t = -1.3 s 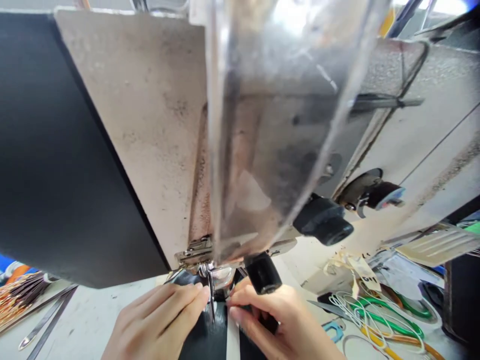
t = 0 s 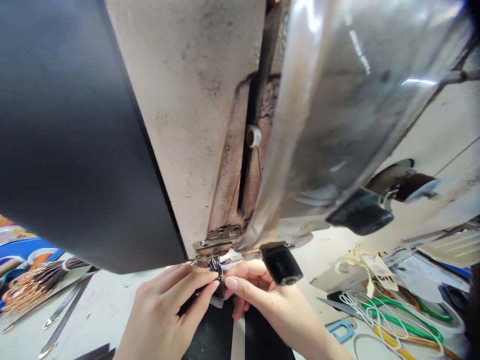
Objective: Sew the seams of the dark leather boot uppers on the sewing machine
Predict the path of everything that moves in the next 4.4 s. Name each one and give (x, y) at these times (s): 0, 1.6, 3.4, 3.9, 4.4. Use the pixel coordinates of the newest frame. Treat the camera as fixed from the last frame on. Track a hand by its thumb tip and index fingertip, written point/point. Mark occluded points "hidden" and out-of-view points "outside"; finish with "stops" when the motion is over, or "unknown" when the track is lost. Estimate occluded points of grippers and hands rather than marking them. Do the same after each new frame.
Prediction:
dark leather boot upper: (229, 333) (235, 318) (202, 334) (223, 350) (225, 349)
left hand: (209, 281)/(217, 280) (197, 296)/(209, 277) (189, 308)/(200, 299) (214, 315)/(213, 321) (209, 309)/(216, 310)

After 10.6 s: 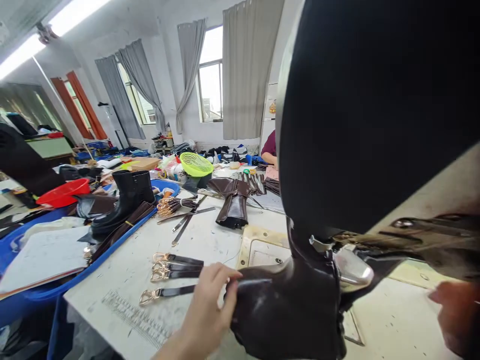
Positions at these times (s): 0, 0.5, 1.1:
dark leather strap with gold buckle: (171, 292) (196, 292) (189, 324)
left hand: (232, 287)/(241, 286) (198, 277)/(196, 288) (220, 293)/(216, 296)

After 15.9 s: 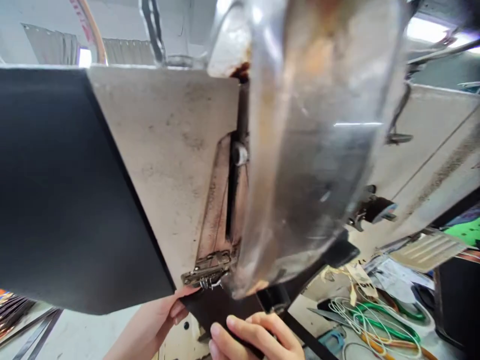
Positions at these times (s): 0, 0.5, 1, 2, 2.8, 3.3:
dark leather boot upper: (225, 312) (212, 310) (214, 332) (220, 330) (218, 336) (217, 340)
left hand: (199, 283)/(168, 309) (191, 294)/(204, 330) (191, 288)/(200, 311) (199, 286)/(197, 316) (206, 282)/(202, 304) (209, 282)/(201, 307)

